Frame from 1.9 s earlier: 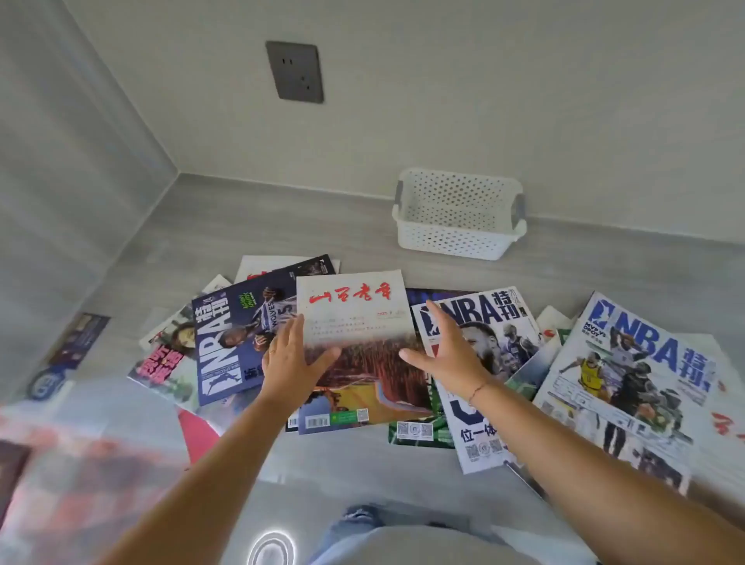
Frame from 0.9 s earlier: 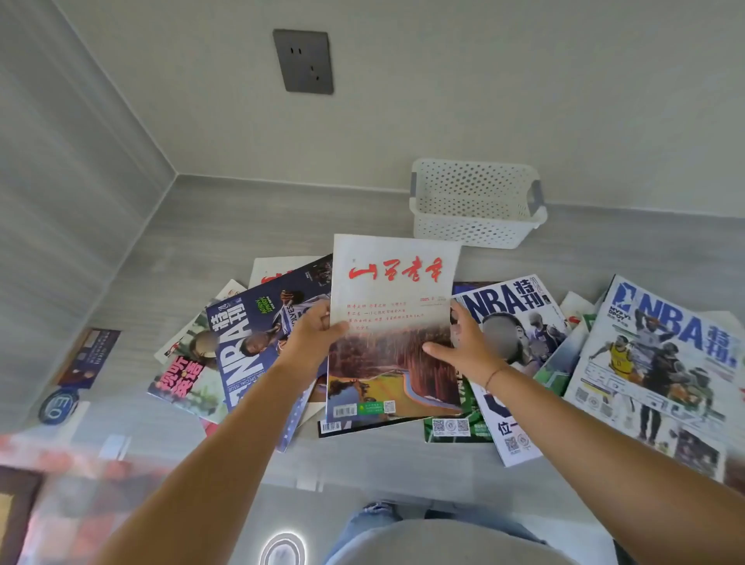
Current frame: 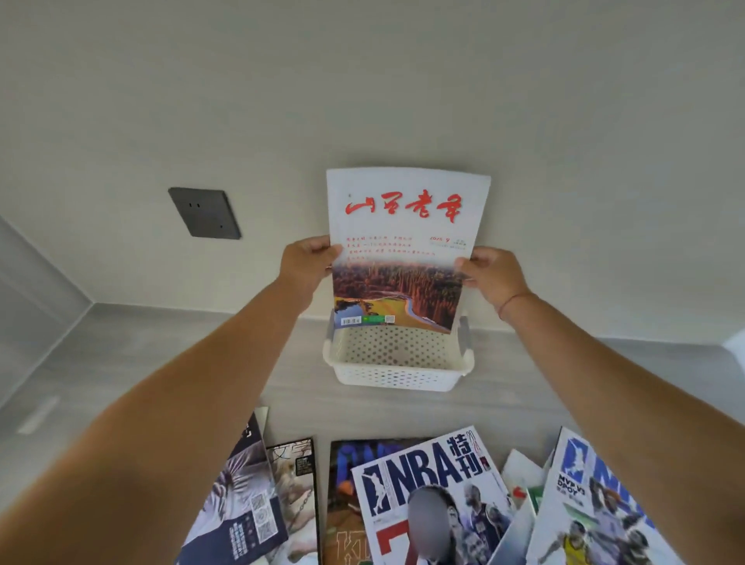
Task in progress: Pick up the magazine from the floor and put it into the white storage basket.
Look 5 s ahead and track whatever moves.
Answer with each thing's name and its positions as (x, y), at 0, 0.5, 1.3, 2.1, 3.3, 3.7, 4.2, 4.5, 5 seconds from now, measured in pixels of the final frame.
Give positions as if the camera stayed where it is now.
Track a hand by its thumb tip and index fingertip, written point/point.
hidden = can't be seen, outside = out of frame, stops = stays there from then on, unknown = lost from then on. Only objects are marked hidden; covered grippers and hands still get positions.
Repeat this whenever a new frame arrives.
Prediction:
white magazine with red calligraphy and forest photo: (402, 253) (408, 270) (407, 278) (407, 278) (407, 278) (407, 278) hidden hidden hidden
navy NBA magazine with Wolves player: (231, 501) (231, 501) (231, 501) (199, 500) (269, 459) (349, 326) (411, 263) (406, 282) (405, 278)
left hand: (339, 248)/(341, 241) (351, 264)/(355, 259) (277, 348)/(277, 345) outside (184, 552)/(192, 519) (261, 367)/(276, 360) (346, 277)/(347, 267) (350, 288)/(348, 282) (346, 279)/(350, 276)
right hand: (456, 260)/(453, 255) (460, 273)/(456, 271) (433, 342)/(441, 335) (252, 520)/(267, 506) (289, 457)/(295, 430) (404, 341)/(399, 326) (460, 279)/(457, 273) (457, 290)/(455, 292) (462, 279)/(460, 291)

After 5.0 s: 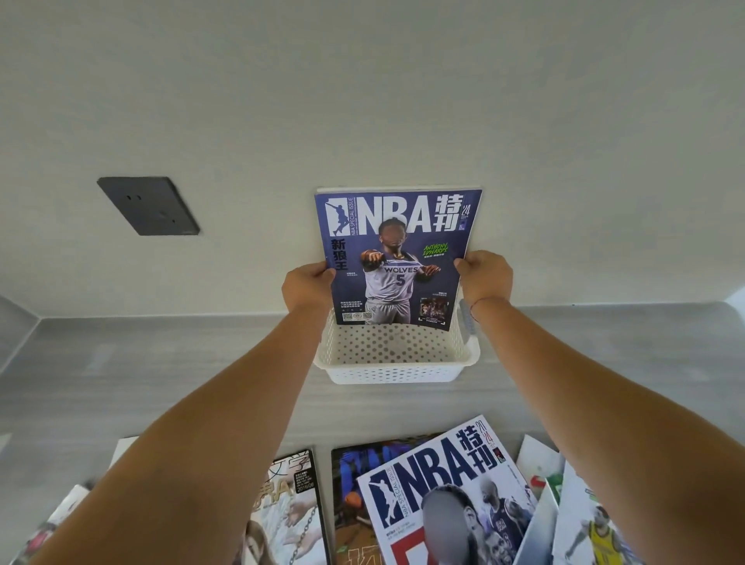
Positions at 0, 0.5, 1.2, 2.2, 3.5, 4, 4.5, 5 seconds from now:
navy NBA magazine with Wolves player: (396, 262) (413, 223) stops
small magazine with woman and pink title: outside outside outside outside (391, 277) stops
small white magazine with orange landscape: (67, 507) (67, 507) (67, 507) (67, 507) (67, 507) (67, 507) (67, 507) outside
left hand: (329, 269)/(334, 265) (291, 345)/(282, 338) outside outside (335, 281)/(341, 280) (326, 277)/(331, 274) (251, 355)/(243, 349) outside
right hand: (459, 258)/(458, 271) (455, 323)/(466, 312) outside/(207, 561) outside/(189, 555) (446, 288)/(449, 299) (441, 283)/(435, 293) (407, 327)/(408, 324) outside/(197, 541)

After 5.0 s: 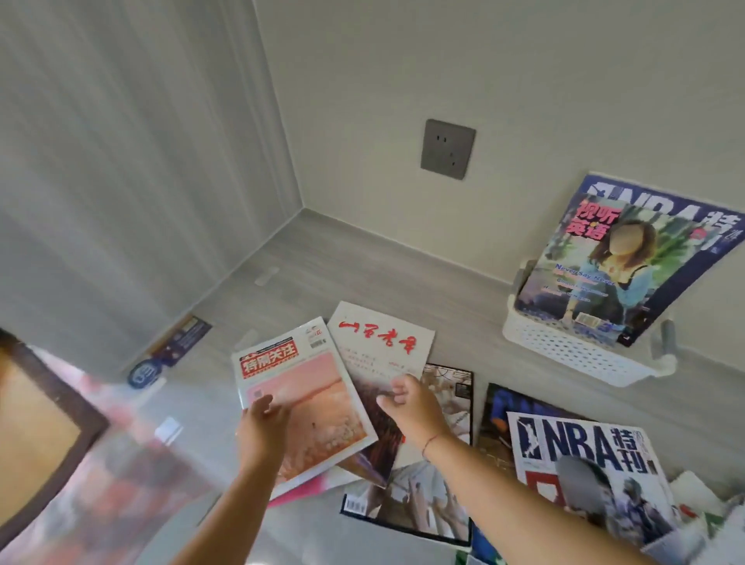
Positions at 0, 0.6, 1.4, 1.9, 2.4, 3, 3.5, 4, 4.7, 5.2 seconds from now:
small white magazine with orange landscape: (305, 402) (305, 408) (402, 354) (618, 250) (601, 276) (597, 270) (609, 266) (612, 272) stops
white magazine with red calligraphy and forest photo: (375, 379) (375, 379) (375, 379) (375, 379) (375, 379) (375, 379) (375, 379) (363, 387) (372, 380) (494, 302)
left hand: (283, 407)/(273, 398) (252, 423)/(243, 419) (347, 351)/(360, 353) (555, 242)/(558, 235) (551, 264)/(553, 262) (540, 255)/(545, 256) (519, 266)/(507, 259) (327, 370)/(313, 364) (329, 376)/(328, 370) (416, 309)/(425, 304)
right hand: (380, 394)/(389, 382) (335, 422)/(346, 399) (443, 371)/(443, 370) (686, 275)/(687, 272) (661, 295)/(652, 295) (654, 301)/(640, 300) (648, 305)/(641, 304) (419, 385)/(429, 382) (408, 405)/(415, 388) (537, 350)/(537, 346)

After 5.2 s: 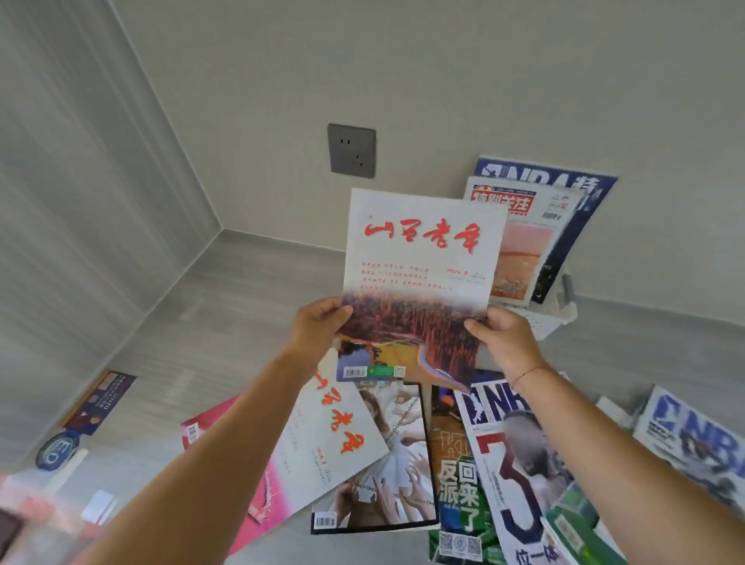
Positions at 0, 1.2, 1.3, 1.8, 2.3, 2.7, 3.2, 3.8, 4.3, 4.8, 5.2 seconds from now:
white magazine with red calligraphy and forest photo: (419, 289) (513, 239) (512, 240) (515, 239) (520, 238) (520, 238) (520, 238) (520, 238) (520, 238) (520, 238) hidden
white and pink magazine with orange calligraphy: (297, 448) (297, 448) (297, 448) (297, 448) (297, 448) (297, 448) (291, 444) (313, 446) (412, 336) (545, 207) (518, 237)
left hand: (348, 311)/(356, 304) (456, 243)/(455, 239) (456, 242)/(461, 240) (453, 238)/(460, 241) (416, 268)/(402, 258) (287, 413)/(268, 402) (271, 448)/(240, 386) (270, 412)/(264, 408) (352, 323)/(357, 324) (473, 223)/(475, 216) (460, 249)/(458, 247)
right hand: (464, 324)/(462, 320) (561, 257)/(564, 255) (561, 255)/(563, 251) (553, 252)/(564, 239) (545, 289)/(559, 272) (398, 409)/(403, 391) (367, 448)/(376, 425) (387, 439)/(401, 420) (458, 378)/(452, 373) (599, 242)/(596, 236) (565, 269)/(558, 274)

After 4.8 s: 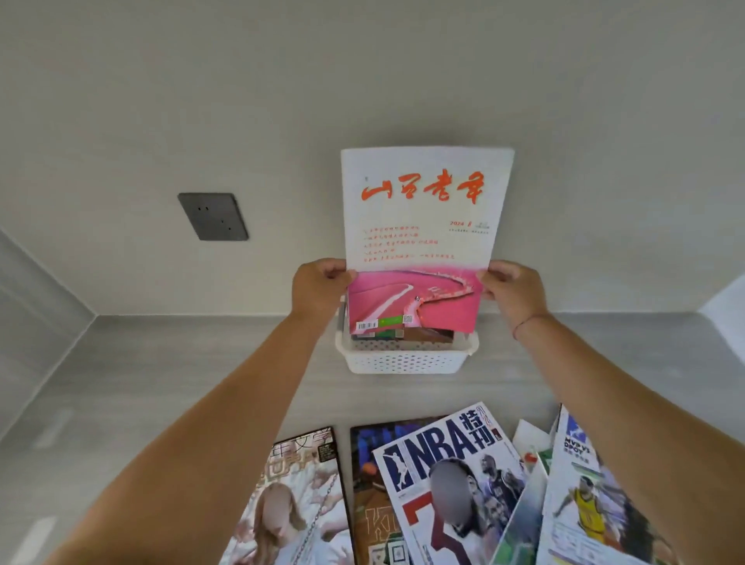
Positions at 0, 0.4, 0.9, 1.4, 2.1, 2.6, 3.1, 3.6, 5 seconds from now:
white and pink magazine with orange calligraphy: (420, 247) (409, 275) stops
black-edged magazine with woman and hands: (291, 513) (291, 513) (291, 513) (291, 513) (301, 526) (300, 508) (364, 350) (409, 277) (402, 292)
left hand: (353, 275)/(354, 268) (356, 297)/(354, 295) (351, 289)/(355, 283) (312, 332)/(303, 329) (228, 543)/(220, 542) (243, 539)/(249, 518) (300, 369)/(307, 359) (361, 278)/(370, 270) (453, 451)/(449, 442)
right hand: (477, 274)/(473, 267) (461, 298)/(455, 304) (458, 292)/(448, 285) (444, 321)/(452, 307) (327, 554)/(337, 507) (332, 534)/(342, 503) (405, 373)/(395, 365) (448, 288)/(450, 295) (602, 527)/(616, 514)

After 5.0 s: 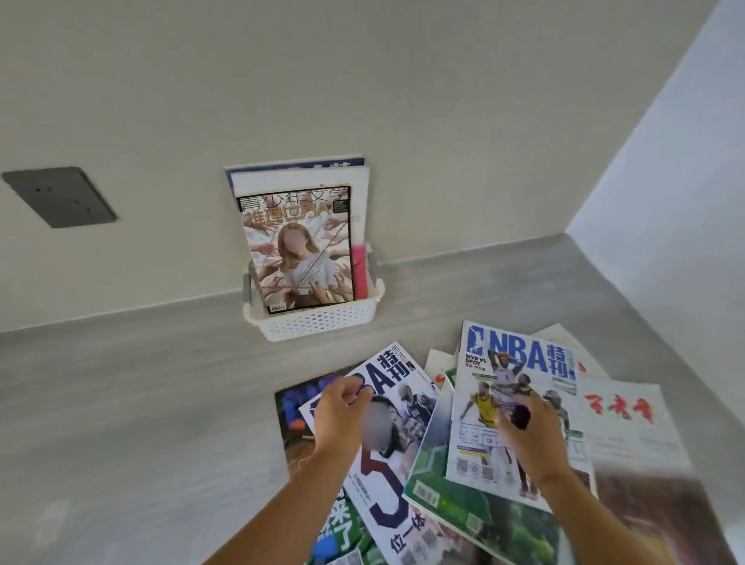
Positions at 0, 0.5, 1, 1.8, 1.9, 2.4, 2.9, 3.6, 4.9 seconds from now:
white NBA magazine with several players: (516, 408) (520, 415) (517, 404) (369, 223) (340, 205) (305, 241) stops
left hand: (368, 387)/(364, 381) (477, 408)/(471, 406) (469, 398)/(470, 377) (301, 251)/(300, 247) (272, 237)/(272, 225) (254, 269)/(251, 264) (252, 259)/(253, 252) (253, 260)/(255, 255) (273, 251)/(260, 235)
right hand: (495, 417)/(506, 404) (548, 438)/(575, 423) (561, 425)/(583, 415) (421, 241)/(419, 229) (395, 216)/(389, 208) (353, 239)/(350, 238) (359, 241)/(358, 241) (358, 239)/(356, 230) (340, 241)/(347, 223)

